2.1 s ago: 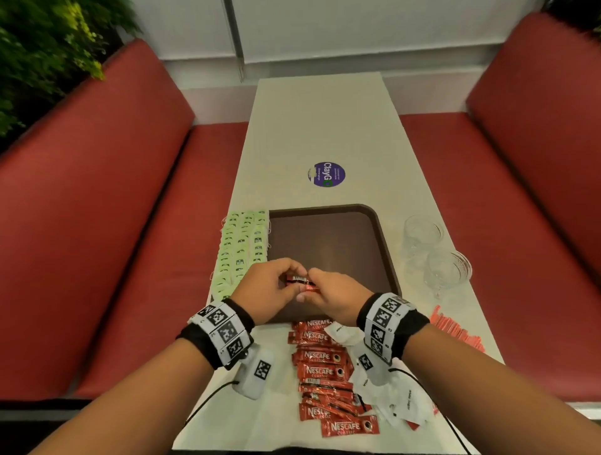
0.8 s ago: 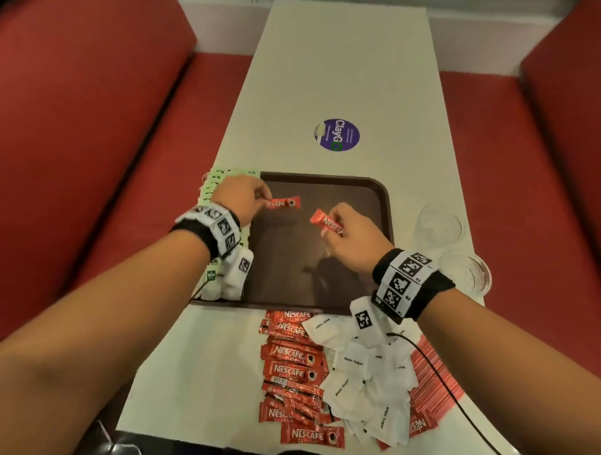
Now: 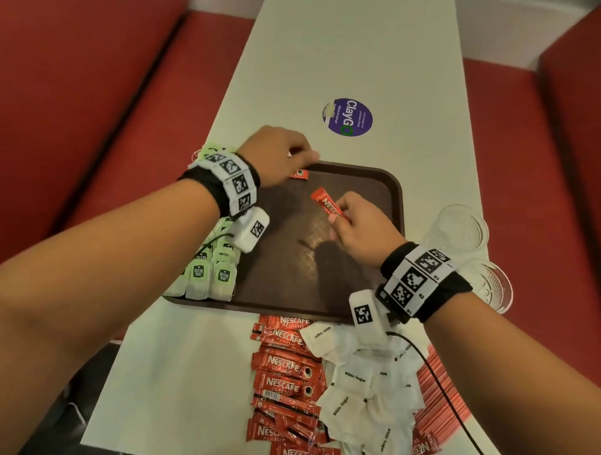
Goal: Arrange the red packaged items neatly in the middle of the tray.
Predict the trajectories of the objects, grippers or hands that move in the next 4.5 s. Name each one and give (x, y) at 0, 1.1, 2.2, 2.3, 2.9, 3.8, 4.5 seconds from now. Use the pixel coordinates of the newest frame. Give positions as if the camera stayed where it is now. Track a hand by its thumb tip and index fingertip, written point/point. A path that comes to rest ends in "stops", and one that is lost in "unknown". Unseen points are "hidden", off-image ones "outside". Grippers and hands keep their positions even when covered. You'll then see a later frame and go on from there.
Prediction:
red Nescafe sachet: (328, 204) (295, 180) (288, 180) stops
red Nescafe sachet: hidden hidden (284, 333) (287, 326) (295, 343) (298, 274) (296, 219)
red Nescafe sachet: hidden hidden hidden (307, 326) (310, 314) (335, 253) (333, 222)
red Nescafe sachet: hidden hidden hidden hidden hidden (339, 255) (335, 225)
left hand: (317, 154)/(307, 160) (279, 181)/(278, 178) (267, 351)/(266, 336) (272, 354)/(268, 336) (269, 343)/(266, 342) (280, 281)/(277, 280) (283, 217)/(282, 217)
right hand: (330, 214)/(331, 218) (288, 350)/(295, 329) (304, 342)/(313, 345) (312, 333)/(323, 341) (299, 315)/(310, 324) (324, 267)/(321, 266) (318, 227)/(319, 229)

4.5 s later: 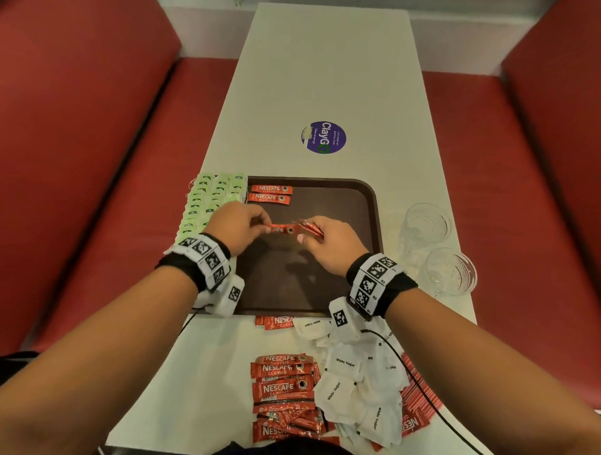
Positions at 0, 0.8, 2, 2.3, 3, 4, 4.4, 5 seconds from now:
red Nescafe sachet: (281, 229) (281, 204) (276, 198) stops
red Nescafe sachet: (311, 227) (313, 225) (282, 213) (282, 208) (275, 206) stops
red Nescafe sachet: (315, 230) (323, 226) (324, 224) (317, 228) (282, 233) (275, 214) stops
left hand: (270, 228)/(269, 228) (273, 202)/(270, 199) (272, 219)/(271, 212) (271, 209)/(271, 207) (270, 231)/(268, 229) (275, 234)/(275, 236) (266, 330)/(268, 326) (256, 334)/(260, 328)
right hand: (299, 234)/(301, 235) (320, 235)/(318, 232) (321, 230)/(320, 237) (323, 234)/(322, 236) (293, 286)/(292, 270) (291, 337)/(296, 329) (291, 338)/(292, 331) (287, 336)/(291, 340)

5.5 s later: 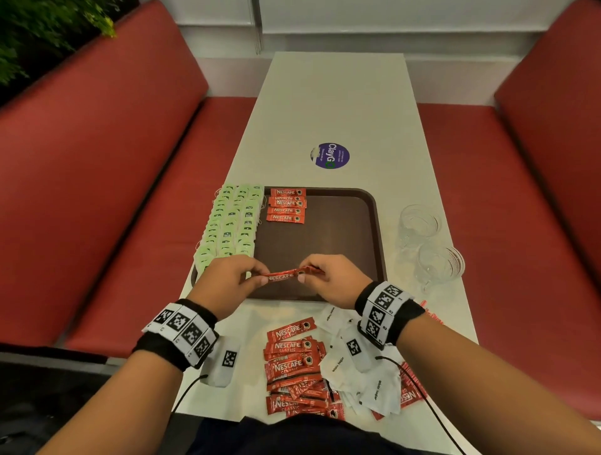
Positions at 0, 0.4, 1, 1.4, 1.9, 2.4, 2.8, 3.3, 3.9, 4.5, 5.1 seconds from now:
red Nescafe sachet: (283, 276) (286, 248) (289, 236) (289, 223) stops
red Nescafe sachet: (311, 270) (318, 250) (320, 248) (323, 246) (307, 244) (293, 249) (289, 232) (286, 228) stops
red Nescafe sachet: hidden hidden hidden hidden hidden hidden hidden hidden (297, 347) (300, 321) (308, 281)
red Nescafe sachet: (291, 329) (291, 329) (291, 329) (291, 329) (291, 329) (291, 329) (288, 332) (294, 298) (311, 304) (331, 301) (332, 276)
left hand: (265, 280)/(269, 277) (271, 245)/(276, 246) (278, 239)/(279, 236) (283, 223)/(282, 220) (293, 241)/(295, 240) (283, 253)/(283, 249) (276, 232)/(280, 231) (289, 239)/(287, 240) (295, 367)/(295, 339) (297, 331)/(298, 311) (297, 279)/(300, 277)
right hand: (298, 275)/(299, 276) (312, 255)/(313, 254) (324, 252)/(325, 253) (329, 254)/(326, 252) (315, 258)/(318, 241) (291, 323)/(292, 313) (301, 319)/(306, 317) (306, 308)/(311, 302) (326, 312)/(324, 307) (322, 313)/(325, 314) (320, 279)/(322, 287)

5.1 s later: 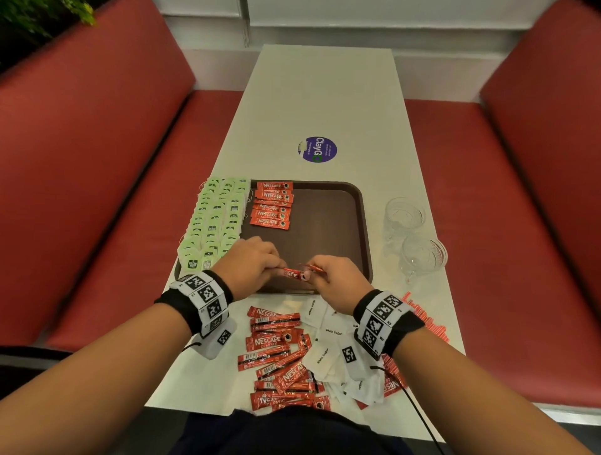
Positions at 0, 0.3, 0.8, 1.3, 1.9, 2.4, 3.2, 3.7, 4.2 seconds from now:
red Nescafe sachet: (292, 273) (271, 243) (277, 231) (274, 228) (269, 223) stops
red Nescafe sachet: (316, 268) (315, 253) (312, 241) (304, 245) (276, 247) (275, 233) (267, 230) stops
red Nescafe sachet: hidden hidden hidden hidden hidden hidden (279, 316) (285, 296) (275, 250)
red Nescafe sachet: (266, 313) (266, 313) (266, 313) (266, 313) (266, 313) (266, 310) (313, 284) (306, 287) (323, 253)
left hand: (282, 271)/(285, 270) (263, 240)/(260, 240) (271, 233)/(268, 230) (298, 240)/(296, 240) (268, 249)/(266, 246) (261, 230)/(265, 232) (273, 317)/(279, 307) (284, 300)/(284, 295) (258, 246)/(259, 247)
right hand: (305, 271)/(306, 279) (321, 263)/(323, 260) (320, 254)/(320, 254) (308, 252)/(305, 250) (277, 317)/(276, 302) (280, 312)/(279, 310) (317, 287)/(314, 287) (294, 295)/(292, 294) (322, 261)/(312, 256)

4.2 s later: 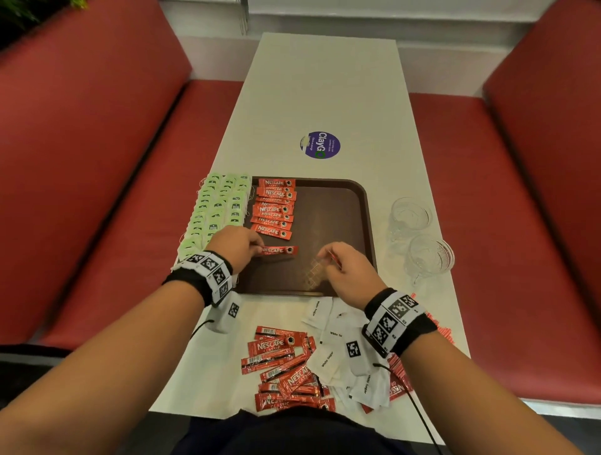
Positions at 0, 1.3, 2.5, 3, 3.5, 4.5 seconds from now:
red Nescafe sachet: (329, 255) (316, 255) (279, 241) (275, 236) stops
red Nescafe sachet: hidden hidden hidden (282, 328) (284, 327) (284, 258)
red Nescafe sachet: (273, 344) (273, 344) (270, 339) (291, 303) (310, 295) (310, 261)
left hand: (261, 247)/(262, 247) (304, 228)/(300, 234) (269, 236)/(269, 237) (274, 275)/(276, 273) (274, 330)/(273, 317) (276, 259)/(270, 259)
right hand: (328, 263)/(318, 258) (323, 258)/(316, 256) (282, 336)/(278, 327) (302, 312)/(308, 310) (320, 300)/(303, 305) (304, 268)/(302, 265)

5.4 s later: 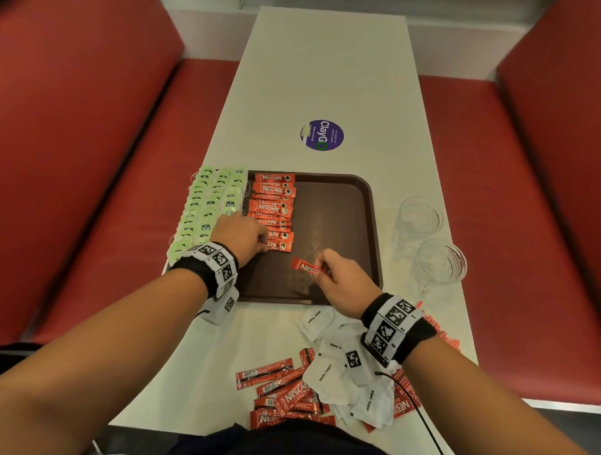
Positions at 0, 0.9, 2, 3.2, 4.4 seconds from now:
red Nescafe sachet: (308, 268) (278, 270) (269, 250) stops
red Nescafe sachet: hidden hidden hidden (260, 295) (273, 260)
red Nescafe sachet: hidden hidden hidden (287, 287) (300, 271)
red Nescafe sachet: (265, 373) (265, 373) (257, 365) (263, 322) (263, 322)
red Nescafe sachet: (302, 431) (302, 431) (275, 407) (246, 374) (246, 374)
red Nescafe sachet: (281, 382) (281, 382) (270, 377) (265, 340) (265, 340)
red Nescafe sachet: hidden (280, 416) (262, 401) (257, 356) (257, 356)
left hand: (271, 244)/(264, 242) (269, 270)/(263, 261) (272, 317)/(268, 312) (246, 289)/(252, 287) (263, 258)/(262, 252)
right hand: (314, 272)/(314, 273) (283, 350)/(286, 324) (289, 399)/(285, 364) (274, 298)/(282, 287) (307, 271)/(305, 277)

